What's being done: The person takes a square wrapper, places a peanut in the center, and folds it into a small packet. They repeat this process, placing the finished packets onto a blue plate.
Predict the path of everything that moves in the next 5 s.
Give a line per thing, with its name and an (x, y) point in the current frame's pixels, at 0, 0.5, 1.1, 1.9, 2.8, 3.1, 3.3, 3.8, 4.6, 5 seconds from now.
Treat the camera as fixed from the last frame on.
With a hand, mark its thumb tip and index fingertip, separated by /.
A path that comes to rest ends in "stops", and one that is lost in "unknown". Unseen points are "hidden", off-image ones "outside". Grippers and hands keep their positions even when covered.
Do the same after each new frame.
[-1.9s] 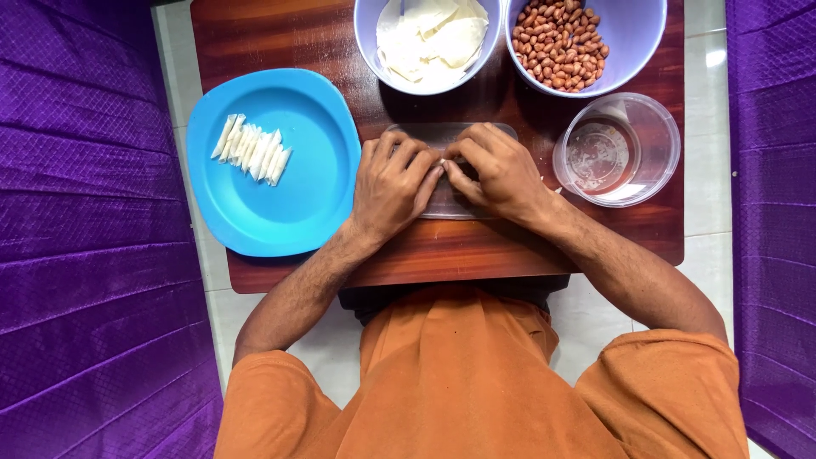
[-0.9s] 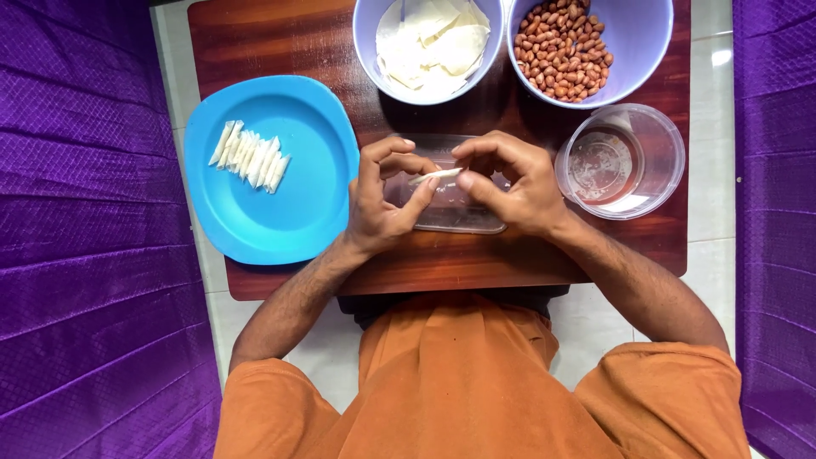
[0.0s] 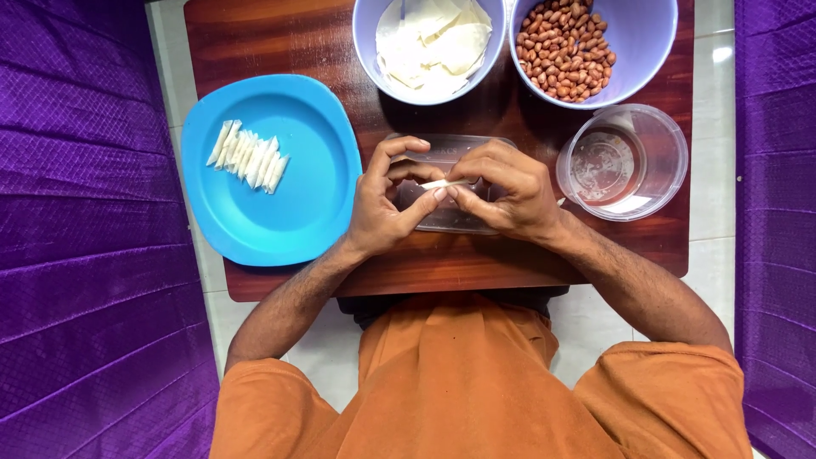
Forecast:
small rolled white wrapper packet: (437, 185) (440, 187) (433, 185) (439, 180) (450, 182) (449, 187) (454, 184) (431, 170) (426, 168) (432, 171)
left hand: (443, 191)/(425, 147) (440, 189)/(428, 147) (444, 192)/(427, 151) (446, 192)/(417, 153) (444, 187)/(416, 174) (447, 191)/(423, 181) (446, 192)/(426, 180) (431, 174)/(394, 154) (420, 171)/(384, 151) (435, 183)/(400, 157)
right hand: (452, 184)/(450, 177) (452, 185)/(452, 181) (454, 182)/(456, 187) (457, 185)/(454, 182) (450, 188)/(450, 179) (456, 187)/(456, 180) (466, 178)/(466, 172) (448, 190)/(443, 178) (457, 189)/(455, 193) (452, 189)/(443, 195)

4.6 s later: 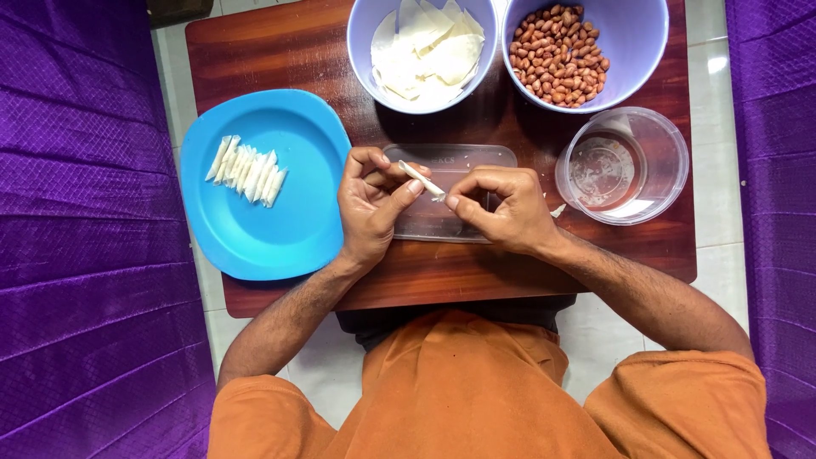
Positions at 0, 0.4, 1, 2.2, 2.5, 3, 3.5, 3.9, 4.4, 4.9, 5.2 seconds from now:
small rolled white wrapper packet: (422, 180) (428, 183) (425, 183) (454, 220) (451, 208) (454, 212) (430, 187) (430, 192) stops
left hand: (416, 183)/(380, 165) (430, 194)/(396, 170) (418, 188)/(385, 167) (456, 220)/(419, 188) (452, 211)/(412, 189) (457, 220)/(417, 198) (430, 196)/(390, 182) (430, 197)/(388, 185) (432, 202)/(390, 189) (442, 204)/(403, 197) (450, 206)/(415, 192)
right hand: (453, 200)/(451, 204) (448, 200)/(440, 207) (446, 208)/(443, 211) (455, 186)/(450, 189) (444, 212)/(445, 193) (457, 184)/(458, 183) (447, 201)/(442, 211) (445, 215)/(446, 219) (460, 184)/(446, 188) (452, 198)/(445, 194) (450, 199)/(443, 195)

